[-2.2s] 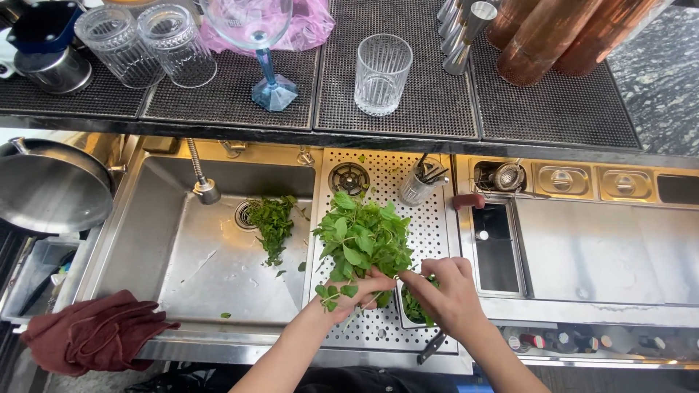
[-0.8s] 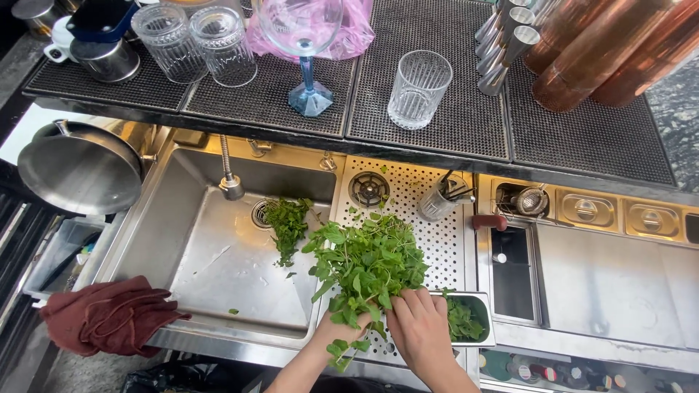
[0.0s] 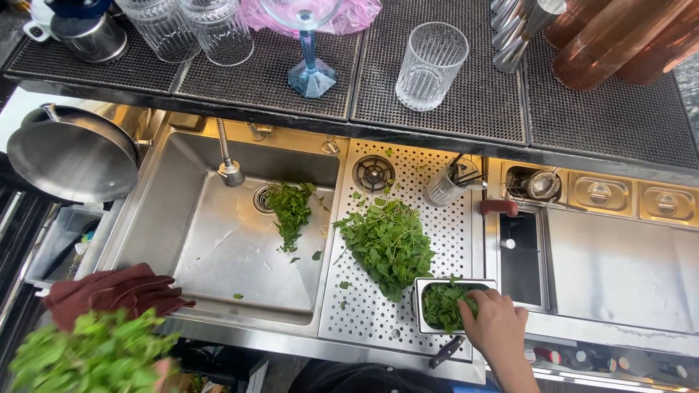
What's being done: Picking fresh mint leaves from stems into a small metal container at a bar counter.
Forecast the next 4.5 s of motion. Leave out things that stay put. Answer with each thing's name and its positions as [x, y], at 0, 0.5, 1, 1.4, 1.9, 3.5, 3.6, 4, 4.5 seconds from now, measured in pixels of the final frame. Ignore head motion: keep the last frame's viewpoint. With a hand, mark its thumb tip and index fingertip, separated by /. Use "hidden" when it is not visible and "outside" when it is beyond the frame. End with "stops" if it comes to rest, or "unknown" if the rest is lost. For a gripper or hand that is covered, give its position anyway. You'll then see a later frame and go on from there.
bunch of fresh mint: [344, 266] [322, 266] [297, 266] [347, 247] [351, 243] hidden [134, 359] [222, 301] [259, 285]
thin mint sprig: hidden [391, 232] [437, 221] [405, 258] [413, 295] hidden hidden hidden hidden
right hand: [460, 303]/[470, 298] [396, 258]/[393, 249] [462, 244]/[463, 239] [427, 293]/[427, 286] [417, 297]/[420, 291] [454, 292]/[458, 287] [448, 291]/[451, 272] [472, 307]/[470, 301] [471, 304]/[464, 295]

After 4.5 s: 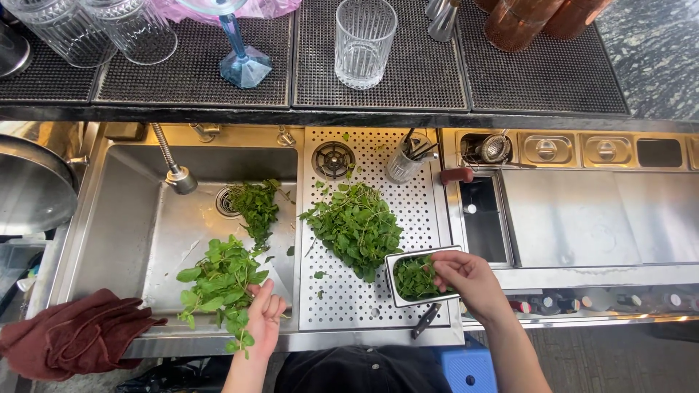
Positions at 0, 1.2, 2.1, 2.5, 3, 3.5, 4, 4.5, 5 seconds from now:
bunch of fresh mint: [224, 284] [252, 269] [323, 219] [310, 204] [311, 208] [306, 217] [277, 217] [181, 262] [122, 323]
thin mint sprig: hidden [356, 233] [396, 240] [404, 187] [417, 192] [397, 203] [370, 235] hidden hidden
left hand: [269, 285]/[257, 293] [298, 274]/[285, 286] [374, 230]/[375, 227] [371, 220]/[368, 217] [366, 228]/[370, 221] [363, 237]/[364, 234] [341, 249]/[338, 241] [257, 262]/[251, 256] unknown
right hand: [437, 267]/[430, 260] [369, 246]/[364, 240] [389, 248]/[398, 237] [411, 217]/[404, 215] [402, 217]/[400, 212] [385, 237]/[386, 232] [394, 233]/[385, 221] [435, 267]/[441, 261] [365, 209]/[366, 204]

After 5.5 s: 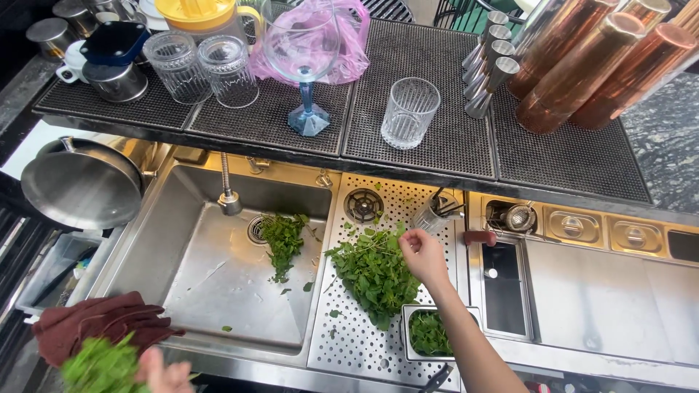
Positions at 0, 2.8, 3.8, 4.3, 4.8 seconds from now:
bunch of fresh mint: [104, 369] [177, 374] [366, 244] [383, 244] [373, 239]
leafy mint sprig: hidden hidden [446, 244] [449, 240] [431, 224]
left hand: [177, 365]/[174, 362] [241, 370]/[234, 372] [397, 282]/[399, 270] [400, 274]/[405, 265] [405, 268]/[405, 264]
right hand: [402, 243]/[404, 242] [357, 252]/[356, 247] [454, 246]/[453, 246] [454, 242]/[453, 246] [415, 263]/[430, 257]

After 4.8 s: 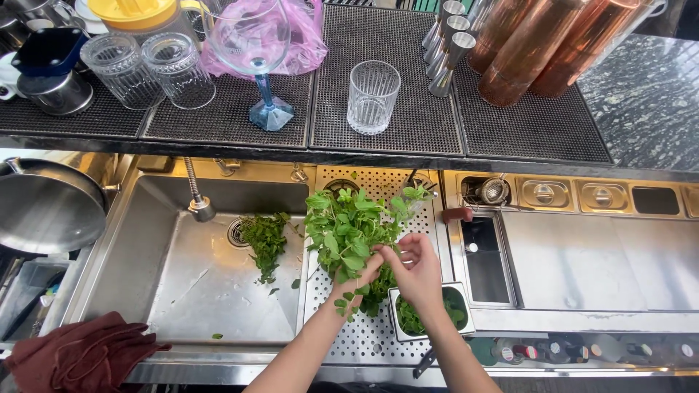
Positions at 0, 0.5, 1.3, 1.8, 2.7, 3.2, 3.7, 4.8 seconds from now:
bunch of fresh mint: [347, 229] [334, 231] [319, 236] [317, 235] [316, 238] [310, 252] [329, 251] [354, 258]
leafy mint sprig: [402, 207] [388, 208] [361, 200] [382, 208] [402, 220] hidden hidden hidden
left hand: [381, 254]/[381, 250] [374, 251]/[373, 247] [355, 247]/[355, 247] [360, 255]/[361, 253] [367, 268]/[365, 266] [363, 279]/[361, 278] [369, 286]/[366, 286] [367, 295]/[368, 281]
right hand: [389, 248]/[404, 240] [385, 260]/[390, 242] [393, 275]/[396, 262] [372, 256]/[371, 242] [416, 233]/[414, 221] [450, 243]/[454, 244] [416, 266]/[410, 251] [402, 293]/[402, 267]

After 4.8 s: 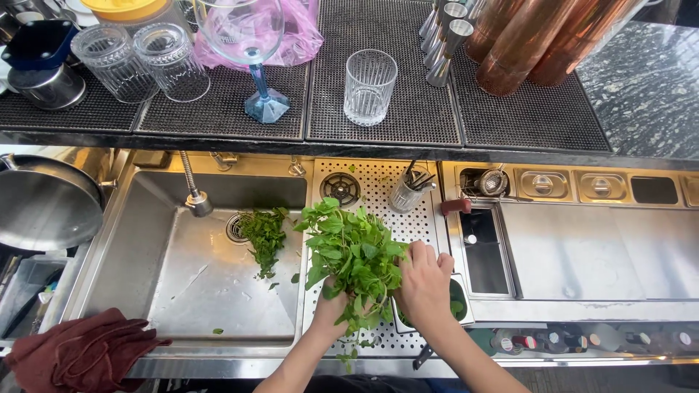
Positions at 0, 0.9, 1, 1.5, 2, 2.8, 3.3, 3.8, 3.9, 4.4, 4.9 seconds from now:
bunch of fresh mint: [352, 253] [333, 256] [342, 259] [307, 259] [321, 252] [339, 255] [348, 256] [360, 267] [342, 260] [324, 258] [324, 261]
left hand: [365, 290]/[366, 276] [363, 296]/[361, 293] [367, 302]/[365, 293] [347, 294]/[344, 294] [355, 292]/[353, 289] [356, 303]/[356, 284] [360, 313]/[361, 287] [370, 318]/[369, 293] [361, 307]/[358, 292] [352, 291]/[350, 290] [358, 296]/[355, 294]
right hand: [400, 287]/[399, 262] [389, 276]/[389, 269] [389, 275]/[391, 269] [423, 283]/[425, 277] [380, 281]/[376, 266] [391, 291]/[386, 270] [400, 291]/[395, 277] [402, 301]/[400, 282] [424, 288]/[422, 277] [414, 275]/[412, 267] [389, 284]/[389, 279]

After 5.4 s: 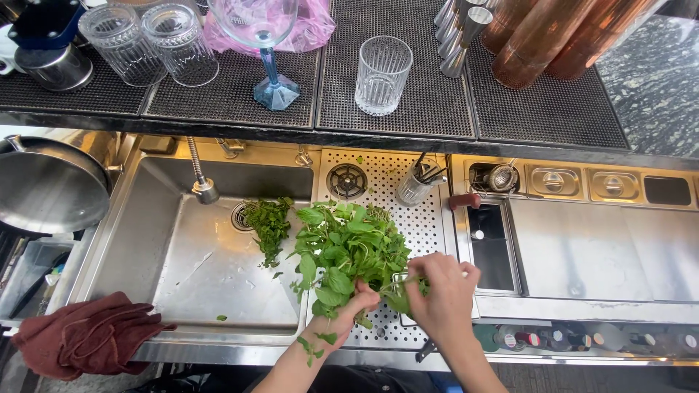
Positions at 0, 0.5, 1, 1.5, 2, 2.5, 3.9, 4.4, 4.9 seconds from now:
bunch of fresh mint: [341, 251] [331, 255] [330, 257] [333, 260] [338, 257] [344, 258] hidden [219, 282] [268, 257]
thin mint sprig: hidden hidden hidden hidden hidden hidden [331, 221] [324, 225] [369, 190]
right hand: [418, 272]/[416, 264] [437, 286]/[441, 267] [398, 290]/[399, 279] [424, 277]/[427, 271] [405, 292]/[402, 273] [396, 289]/[399, 278] [323, 251]/[320, 246] [328, 253]/[322, 250] [415, 206]/[410, 204]

